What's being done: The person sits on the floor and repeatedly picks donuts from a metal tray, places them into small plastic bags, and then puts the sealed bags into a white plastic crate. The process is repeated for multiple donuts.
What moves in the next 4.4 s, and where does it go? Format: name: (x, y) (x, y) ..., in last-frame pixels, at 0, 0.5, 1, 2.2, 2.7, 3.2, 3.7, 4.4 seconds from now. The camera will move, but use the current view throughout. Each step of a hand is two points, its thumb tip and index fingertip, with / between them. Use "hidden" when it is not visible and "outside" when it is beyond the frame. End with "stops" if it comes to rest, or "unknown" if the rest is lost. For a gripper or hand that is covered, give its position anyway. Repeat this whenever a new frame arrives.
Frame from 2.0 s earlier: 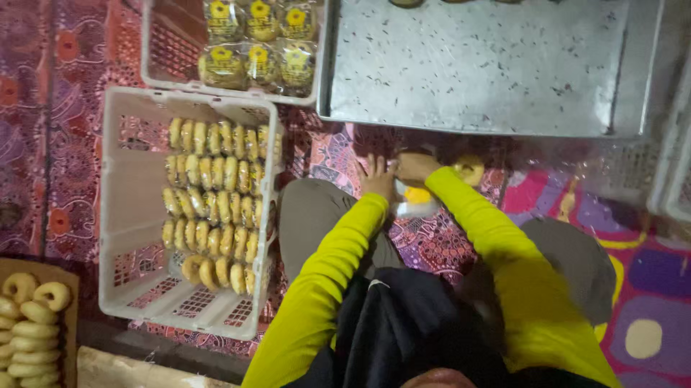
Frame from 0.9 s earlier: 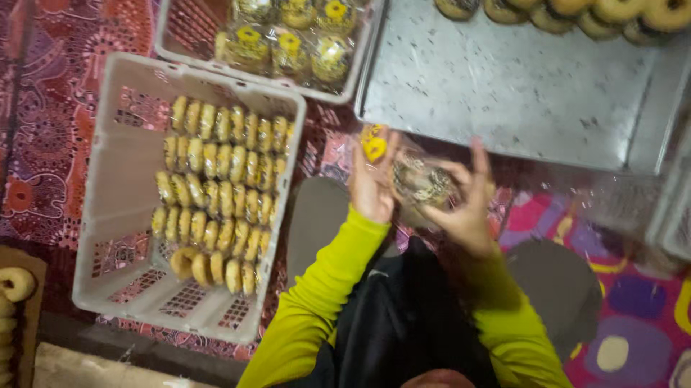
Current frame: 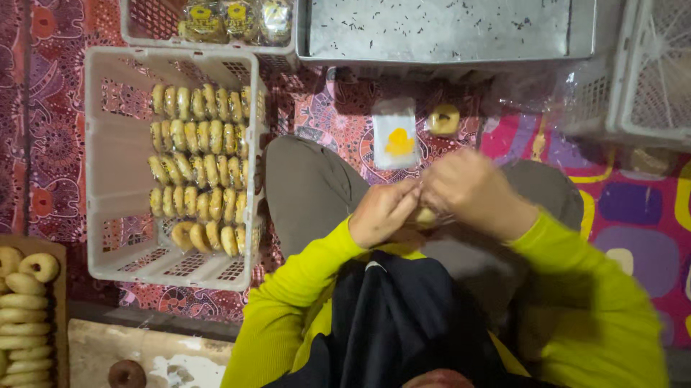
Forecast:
chocolate sprinkle donut: (425, 213) (372, 204) (376, 160) (450, 120) stops
clear bag with yellow logo: (423, 207) (371, 199) (376, 156) (450, 120) stops
chocolate sprinkle donut: hidden hidden hidden hidden (396, 136) (420, 168) (391, 221) (379, 217)
clear bag with yellow logo: (395, 135) (395, 135) (395, 135) (339, 96) (382, 104) (419, 161) (391, 216) (378, 215)
left hand: (409, 191)/(421, 184) (346, 170)/(358, 172) (354, 203)/(342, 179) (311, 83)/(335, 68) (384, 105)/(372, 76) (399, 150)/(402, 135) (396, 186)/(405, 179) (355, 171)/(377, 165)
right hand: (442, 172)/(438, 159) (384, 175)/(374, 170) (397, 165)/(397, 155) outside (424, 139)/(408, 126) (422, 137)/(420, 132) (434, 173)/(429, 157) (381, 186)/(376, 189)

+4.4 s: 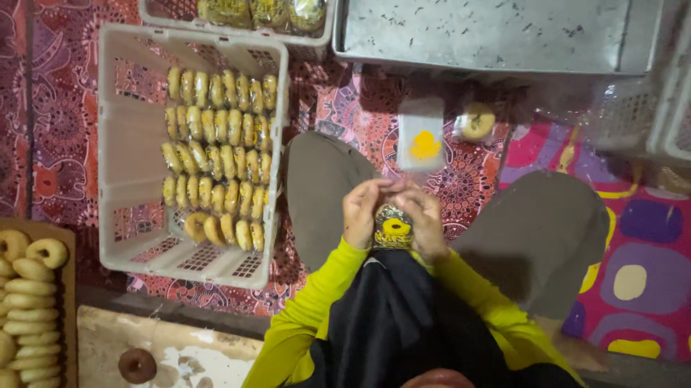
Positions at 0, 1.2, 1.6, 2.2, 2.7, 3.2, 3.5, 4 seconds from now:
bagged donut: hidden (264, 205) (168, 224) (129, 222) (141, 236) hidden hidden hidden
chocolate sprinkle donut: (475, 121) (250, 196) (188, 209) (106, 225) (113, 237) hidden hidden hidden
clear bag with yellow logo: (475, 121) (250, 196) (188, 209) (106, 225) (113, 237) hidden hidden hidden
chocolate sprinkle donut: (394, 224) (244, 188) (187, 202) (104, 223) (131, 234) hidden hidden hidden
clear bag with yellow logo: (394, 223) (243, 188) (185, 203) (99, 224) (123, 235) hidden hidden hidden
left hand: (371, 175)/(394, 169) (284, 209)/(217, 184) (178, 228)/(126, 207) (148, 223)/(85, 220) (168, 235)/(111, 230) (200, 216)/(158, 205) (196, 206)/(165, 211) (395, 110)/(394, 99)
right hand: (398, 192)/(392, 194) (420, 194)/(410, 177) (431, 181)/(426, 172) (292, 205)/(286, 191) (192, 237)/(192, 234) (223, 238)/(203, 222) (265, 241)/(252, 231) (468, 131)/(466, 125)

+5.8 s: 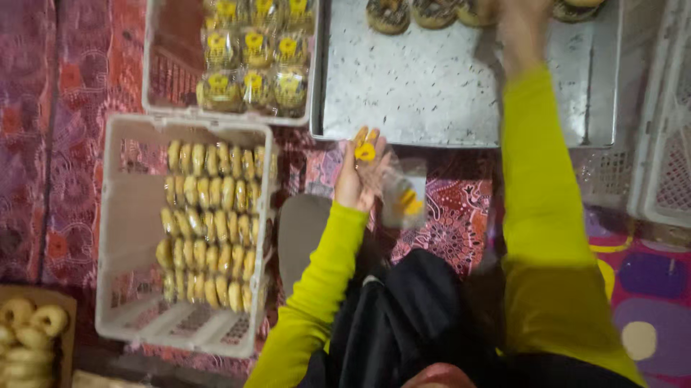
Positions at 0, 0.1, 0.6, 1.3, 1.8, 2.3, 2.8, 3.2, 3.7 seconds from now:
chocolate sprinkle donut: hidden (495, 91) (431, 262) (445, 373) (383, 327) (350, 261) (461, 207) stops
clear bag with yellow logo: (370, 162) (376, 163) (419, 225) (443, 351) (384, 325) (351, 262) (461, 207) stops
clear bag with yellow logo: hidden hidden hidden (405, 220) (405, 220) (405, 220) (406, 218) (376, 218) (332, 186)
chocolate sprinkle donut: (388, 14) (388, 14) (388, 14) (388, 14) (388, 14) (388, 14) (388, 14) (388, 14) (383, 108)
left hand: (347, 144)/(366, 130) (350, 141)/(370, 126) (432, 225)/(423, 201) (436, 316)/(445, 305) (366, 274)/(374, 267) (338, 277)/(335, 260) (392, 228)/(385, 190) (350, 198)/(357, 192) (307, 166)/(327, 144)
right hand: (520, 19)/(514, 10) (514, 97)/(495, 84) (451, 255)/(450, 221) (478, 284)/(480, 272) (398, 271)/(389, 267) (372, 257)/(373, 245) (394, 199)/(397, 196) (380, 246)/(372, 221) (402, 144)/(442, 74)

